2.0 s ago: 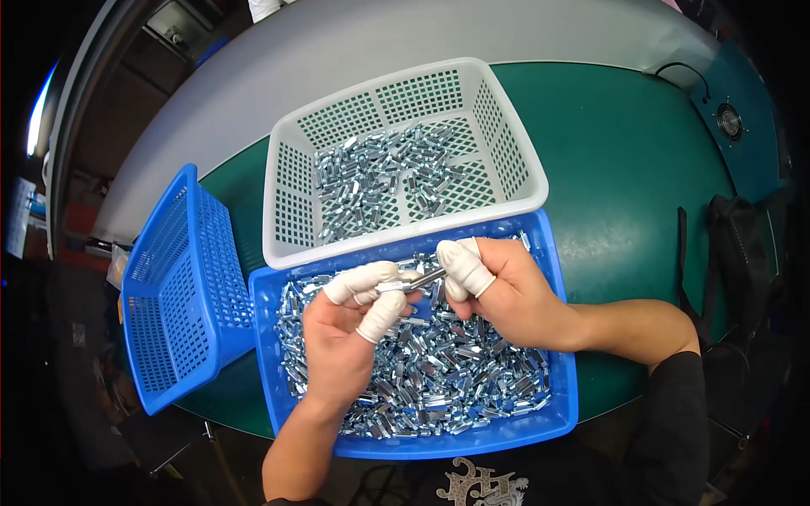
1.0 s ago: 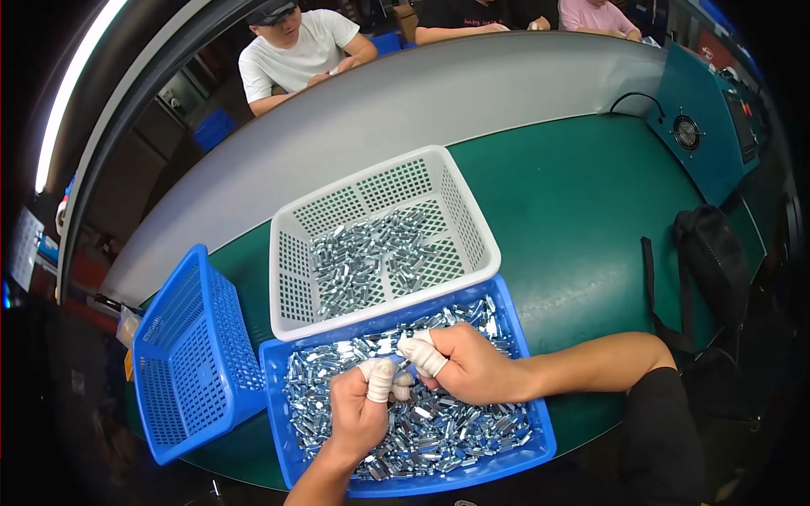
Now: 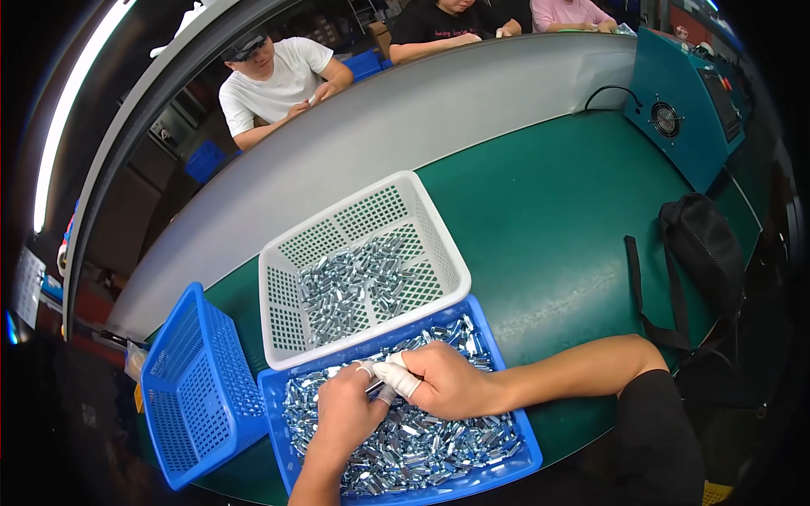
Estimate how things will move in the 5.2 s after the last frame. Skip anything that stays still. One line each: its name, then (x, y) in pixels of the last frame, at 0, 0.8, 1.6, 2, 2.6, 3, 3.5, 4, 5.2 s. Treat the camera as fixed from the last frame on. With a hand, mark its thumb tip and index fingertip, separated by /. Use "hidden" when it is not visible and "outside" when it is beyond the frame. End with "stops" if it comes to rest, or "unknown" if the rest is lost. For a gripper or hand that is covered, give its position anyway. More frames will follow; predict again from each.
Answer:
steel gauge pin: (376, 387) (375, 378) (384, 346) (383, 345) (382, 353) (382, 359) (387, 354) (385, 356) (396, 333)
silver hex metal fitting: hidden hidden (363, 363) (365, 360) (365, 364) (369, 369) (378, 363) (372, 364) (316, 342)
left hand: (388, 391)/(380, 376) (388, 392)/(383, 379) (375, 373)/(368, 352) (369, 369)/(367, 356) (369, 373)/(367, 358) (367, 376)/(370, 359) (384, 371)/(379, 359) (371, 364)/(367, 348) (325, 348)/(313, 329)
right hand: (389, 375)/(392, 380) (379, 363)/(397, 385) (392, 328)/(409, 360) (391, 328)/(408, 359) (391, 339)/(406, 365) (387, 343)/(404, 368) (388, 334)/(406, 366) (389, 333)/(405, 370) (402, 303)/(424, 347)

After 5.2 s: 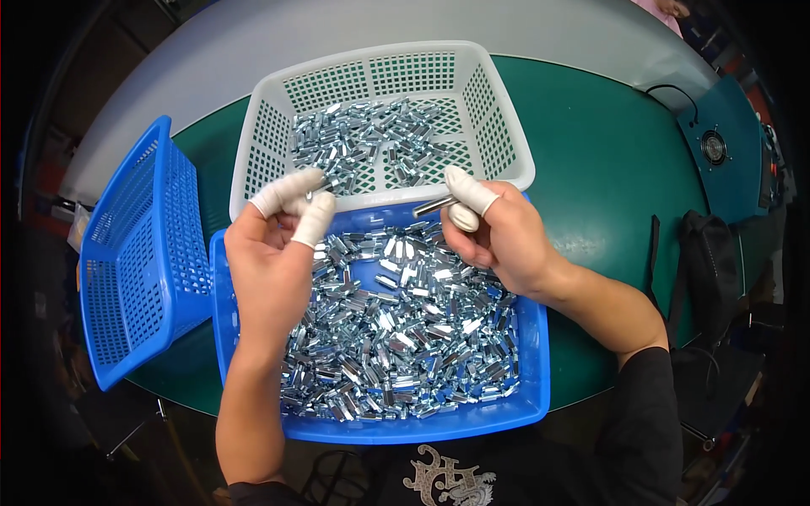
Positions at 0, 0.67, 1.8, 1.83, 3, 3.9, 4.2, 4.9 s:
steel gauge pin: (434, 205) (428, 213) (427, 223) (427, 222) (415, 241) (433, 203) stops
silver hex metal fitting: hidden hidden (386, 234) (386, 234) (397, 247) hidden hidden hidden
left hand: (330, 200)/(319, 171) (411, 305)/(404, 293) (392, 247)/(386, 211) (392, 248)/(387, 215) (400, 252)/(397, 254) (397, 300)/(391, 282) (379, 286)/(383, 262) (375, 278)/(386, 256)
right hand: (456, 168)/(466, 233) (454, 171)/(459, 235) (449, 182)/(453, 241) (449, 184)/(452, 242) (422, 213)/(446, 271) (460, 169)/(461, 233) stops

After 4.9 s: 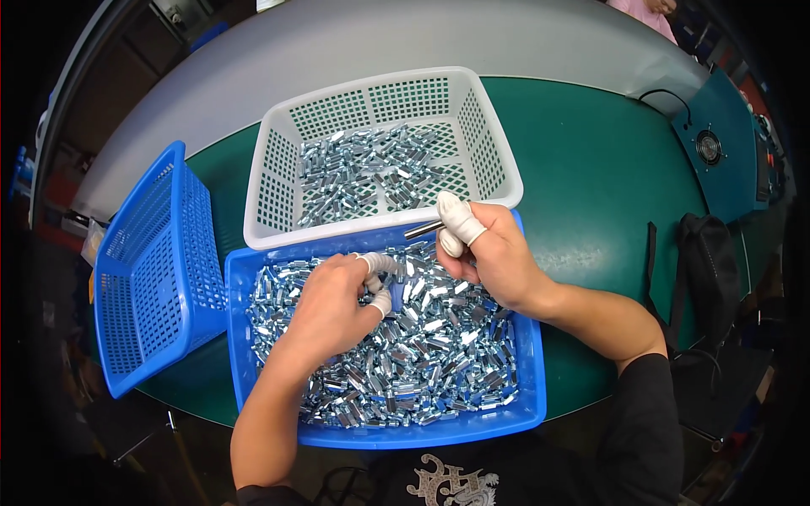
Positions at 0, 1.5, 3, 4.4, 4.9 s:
steel gauge pin: (425, 229) (405, 262) (405, 268) (422, 235) (418, 237)
left hand: (377, 295)/(387, 275) (399, 283)/(386, 260) (413, 282)/(403, 259) (401, 312)/(389, 297) (370, 317)/(381, 288)
right hand: (447, 196)/(453, 251) (416, 238)/(435, 289) (409, 246)/(426, 298) (449, 204)/(455, 262) (446, 204)/(451, 259)

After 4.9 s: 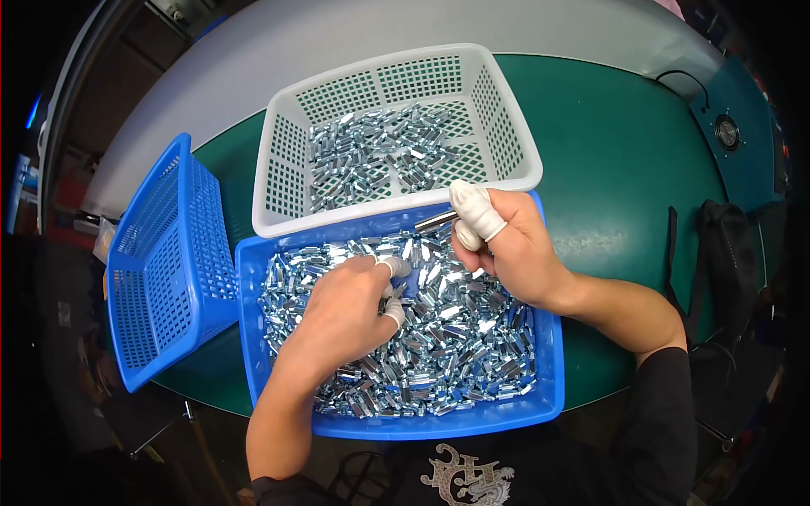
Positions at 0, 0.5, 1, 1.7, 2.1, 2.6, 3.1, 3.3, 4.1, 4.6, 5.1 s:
steel gauge pin: (437, 220) (434, 223) (422, 242) (423, 239) (423, 240) (429, 239) (447, 204) hidden hidden hidden hidden
silver hex metal fitting: hidden (393, 260) (388, 253) (395, 251) (397, 252) (412, 248) (395, 232) hidden hidden hidden hidden
left hand: (386, 303)/(398, 273) (396, 273)/(397, 244) (396, 265)/(399, 237) (401, 263)/(405, 236) (405, 263)/(408, 232) (422, 254)/(416, 223) (394, 248)/(387, 229) (323, 197)/(297, 170) (355, 231)/(339, 189) (369, 242)/(355, 200) (392, 245)/(385, 211)
right hand: (466, 185)/(471, 243) (458, 191)/(468, 248) (437, 221)/(455, 264) (437, 221)/(458, 268) (438, 226)/(458, 272) (436, 218)/(454, 267) (472, 176)/(476, 235) (602, 224)/(561, 307) unknown

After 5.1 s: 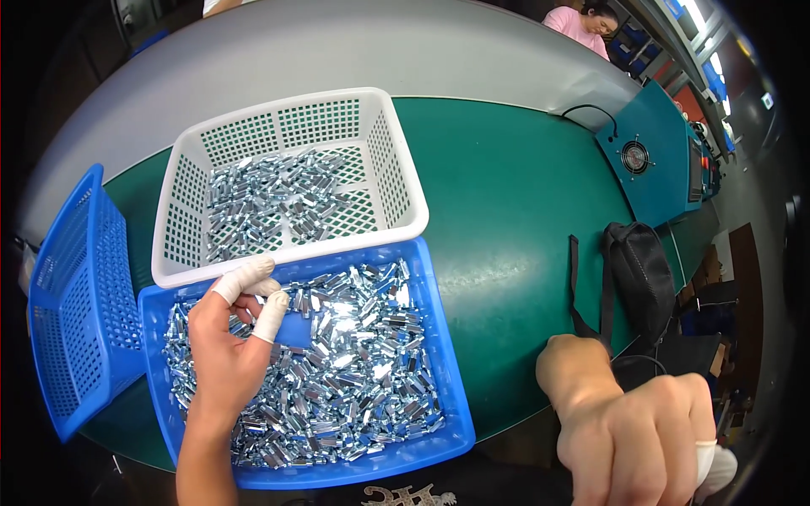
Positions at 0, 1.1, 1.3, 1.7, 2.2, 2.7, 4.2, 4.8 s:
steel gauge pin: hidden (447, 442) (463, 505) (510, 496) (520, 403) (325, 280) (320, 301) (320, 306)
left hand: (278, 299)/(270, 265) (320, 319)/(312, 291) (322, 318)/(315, 293) (310, 319)/(307, 295) (331, 346)/(321, 327) (333, 343)/(311, 325) (299, 328)/(297, 301) (321, 326)/(304, 295)

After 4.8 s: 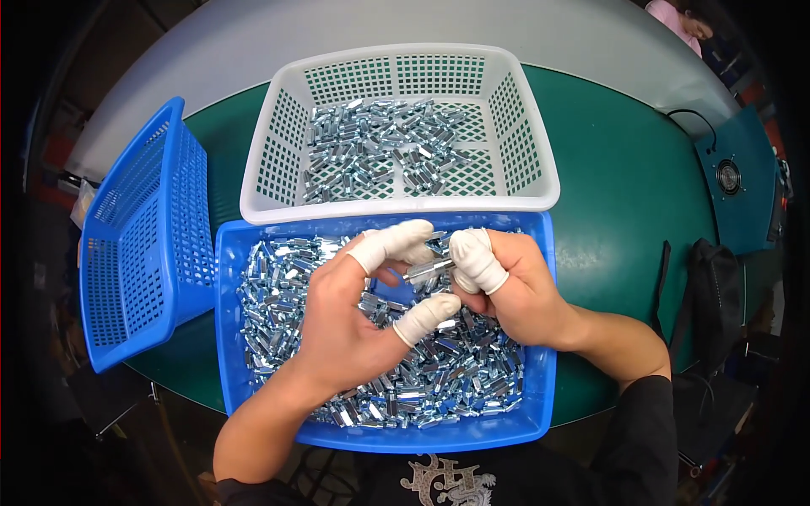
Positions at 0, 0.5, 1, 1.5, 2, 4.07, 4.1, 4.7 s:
steel gauge pin: (444, 264) (441, 252) (441, 250) (440, 245) (444, 241) hidden hidden (437, 241)
silver hex metal fitting: (421, 273) (405, 262) hidden hidden hidden hidden hidden hidden
silver hex metal fitting: hidden hidden hidden hidden hidden (430, 284) (433, 280) (396, 250)
left hand: (440, 285)/(426, 249) (406, 276)/(401, 256) (409, 293)/(396, 275) (417, 319)/(416, 295) (404, 326)/(405, 306) (432, 300)/(423, 283) (434, 298)/(425, 280) (389, 264)/(391, 237)
right hand: (459, 246)/(454, 291) (456, 235)/(469, 283) (474, 219)/(476, 279) (473, 217)/(476, 273) (476, 215)/(477, 269) (446, 256)/(453, 304) (447, 258)/(452, 304) (466, 225)/(469, 273)

